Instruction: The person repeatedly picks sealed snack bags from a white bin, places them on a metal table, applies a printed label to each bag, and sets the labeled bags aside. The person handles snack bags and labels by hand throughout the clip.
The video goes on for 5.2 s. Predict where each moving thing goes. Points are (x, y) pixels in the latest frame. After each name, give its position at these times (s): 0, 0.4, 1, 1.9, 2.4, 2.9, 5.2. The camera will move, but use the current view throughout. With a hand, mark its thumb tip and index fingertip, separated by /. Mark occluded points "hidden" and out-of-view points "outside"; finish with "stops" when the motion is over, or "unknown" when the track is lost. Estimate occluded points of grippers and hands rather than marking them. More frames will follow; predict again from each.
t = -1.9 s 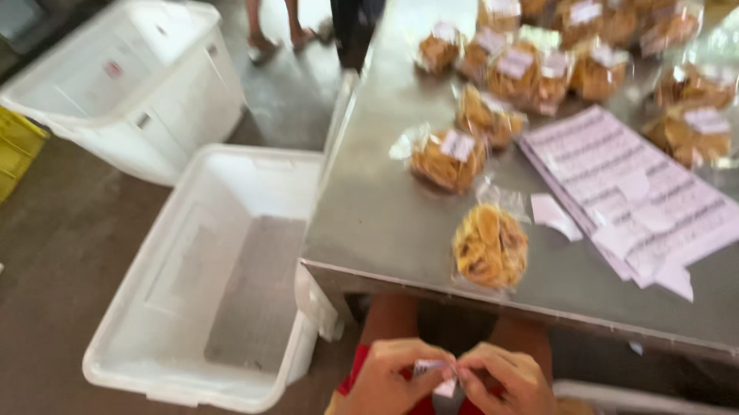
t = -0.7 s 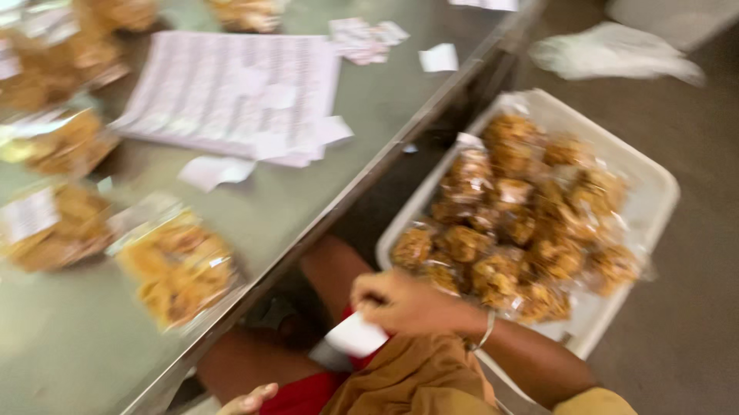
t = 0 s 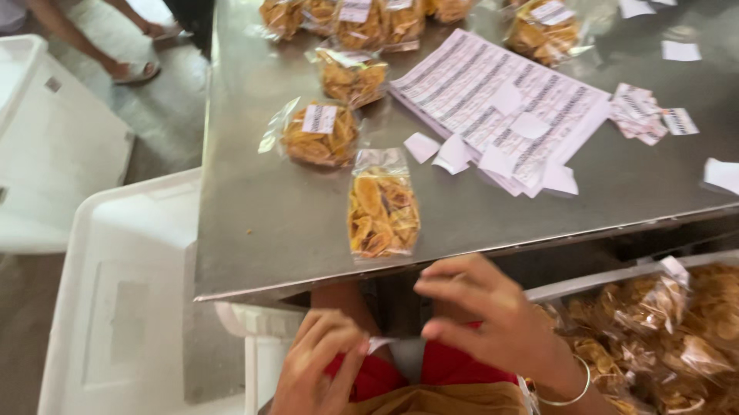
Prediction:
printed sticker label: (376, 344) (382, 251) (388, 183) (384, 193) (386, 193) (386, 192) (402, 20)
left hand: (365, 343)/(359, 337) (378, 255)/(374, 214) (360, 178)/(351, 174) (361, 187)/(354, 192) (362, 189)/(355, 192) (359, 185)/(346, 183) (305, 225)/(302, 218)
right hand: (429, 318)/(427, 274) (397, 251)/(397, 234) (408, 176)/(410, 175) (395, 179)/(400, 180) (398, 180)/(406, 181) (399, 178)/(416, 173) (682, 284)/(703, 275)

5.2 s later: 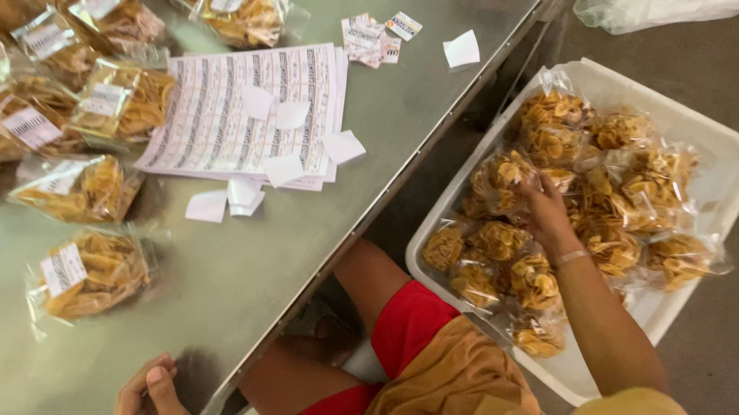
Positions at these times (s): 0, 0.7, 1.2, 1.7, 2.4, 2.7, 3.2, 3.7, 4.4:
clear bag of banana chips: (506, 183) (250, 379) (155, 285) (168, 292) (165, 324) stops
printed sticker label: hidden hidden (384, 54) (396, 55) (324, 333) outside outside outside outside
left hand: (128, 385)/(125, 375) (245, 412)/(207, 355) (214, 288)/(149, 260) (231, 304)/(174, 276) outside/(228, 393) outside outside outside outside
right hand: (518, 191)/(531, 172) outside/(302, 326) (371, 48)/(379, 48) (390, 48)/(397, 51) (320, 350)/(321, 343) (291, 409)/(281, 391) outside/(279, 409) outside outside/(274, 414)

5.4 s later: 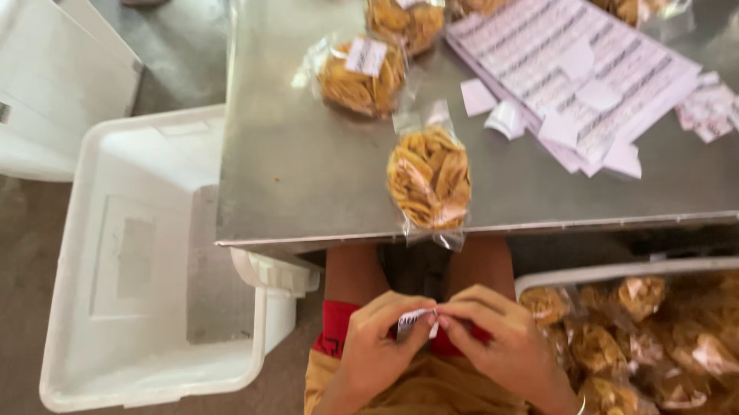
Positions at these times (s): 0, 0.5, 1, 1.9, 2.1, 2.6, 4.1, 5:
clear bag of banana chips: (430, 179) (430, 179) (430, 179) (430, 179) (430, 179) (430, 179) (417, 194) hidden
printed sticker label: (418, 322) hidden hidden (411, 322) (400, 232) (429, 163) (419, 205) hidden
white label backing paper: hidden hidden hidden (498, 119) (518, 113) stops
left hand: (429, 317)/(428, 303) (423, 299)/(421, 290) (410, 306)/(411, 302) (399, 312)/(375, 289) (392, 223)/(372, 153) (411, 158)/(400, 137) (389, 218)/(379, 167) (314, 200)/(312, 200)
right hand: (443, 318)/(444, 306) (416, 289)/(418, 285) unknown

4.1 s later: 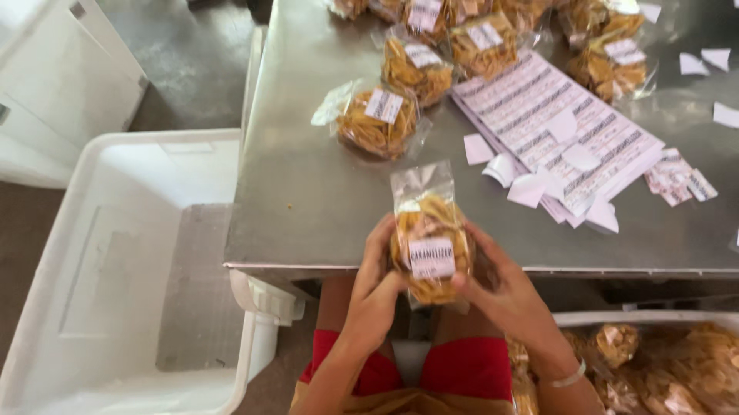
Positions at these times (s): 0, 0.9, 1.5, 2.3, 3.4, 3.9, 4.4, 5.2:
clear bag of banana chips: hidden (626, 331) (646, 360) (462, 309) (434, 222) (430, 192) (425, 189) (441, 197)
printed sticker label: hidden hidden hidden hidden hidden (674, 168) (674, 167) (574, 245)
left hand: (402, 267)/(396, 216) (326, 239)/(324, 238) (340, 268)/(338, 261) (452, 345)/(433, 270) (414, 232)/(395, 187) (450, 217)/(437, 169) (450, 209)/(435, 162) (470, 285)/(456, 246)
right hand: (457, 268)/(462, 215) (607, 318)/(605, 322) (654, 355)/(659, 344) (496, 350)/(532, 282) (465, 348)/(457, 336) (673, 155)/(700, 161) (692, 160)/(686, 170) (603, 262)/(598, 261)

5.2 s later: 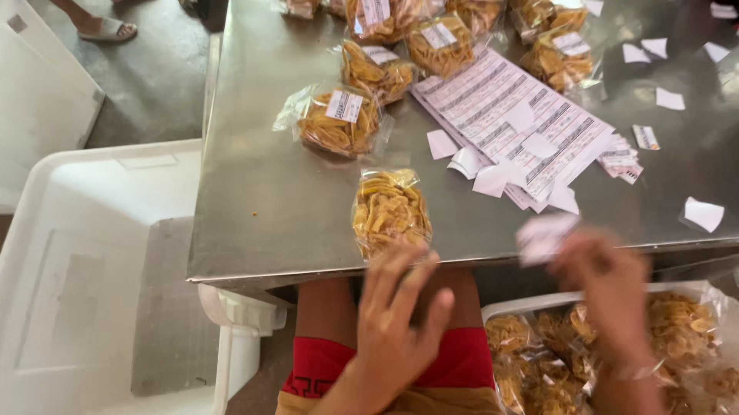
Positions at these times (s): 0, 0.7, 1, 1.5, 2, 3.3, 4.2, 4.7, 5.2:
printed sticker label: (546, 237) (419, 337) (415, 338) (408, 350) (421, 346) (427, 357) (419, 211) (410, 198) (411, 192)
left hand: (443, 289)/(427, 251) (430, 335)/(419, 326) (428, 337)/(427, 330) (437, 343)/(430, 340) (432, 344)/(433, 322) (433, 364)/(443, 351) (409, 202)/(396, 158) (396, 191)/(387, 190) (388, 178)/(349, 153)
right hand: (574, 252)/(569, 252) (436, 342)/(438, 332) (434, 340)/(435, 333) (434, 361)/(436, 356) (447, 343)/(448, 325) (451, 350)/(450, 354) (440, 206)/(445, 204) (433, 189)/(434, 191) (432, 180)/(452, 157)

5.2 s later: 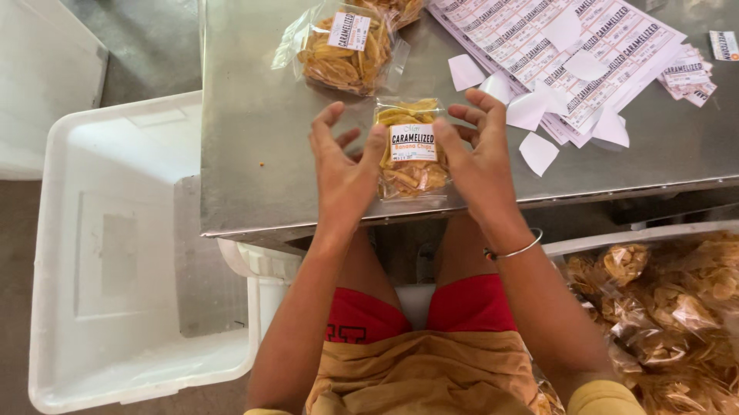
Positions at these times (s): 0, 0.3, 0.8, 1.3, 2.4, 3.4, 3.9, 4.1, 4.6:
clear bag of banana chips: (411, 151) (407, 149) (427, 213) outside stops
clear bag of banana chips: hidden hidden hidden hidden (416, 173) (426, 159) stops
printed sticker label: (412, 143) (407, 142) (415, 197) (528, 1) stops
printed sticker label: hidden hidden hidden hidden (679, 54) (431, 292) (425, 293) (449, 280) (438, 295)
left hand: (385, 128)/(341, 102) (384, 136)/(367, 107) (321, 249)/(315, 202) (299, 211)/(305, 202) (417, 156)/(367, 120) (462, 288)/(459, 272) (461, 285)/(451, 283) (462, 282)/(456, 264) (457, 286)/(451, 272)
right hand: (434, 128)/(457, 101) (436, 126)/(428, 115) (445, 210)/(432, 154) (697, 211)/(692, 220) (663, 57)/(674, 63) (457, 289)/(464, 279) (454, 299)/(458, 289) (460, 292)/(463, 286) (468, 294)/(466, 280)

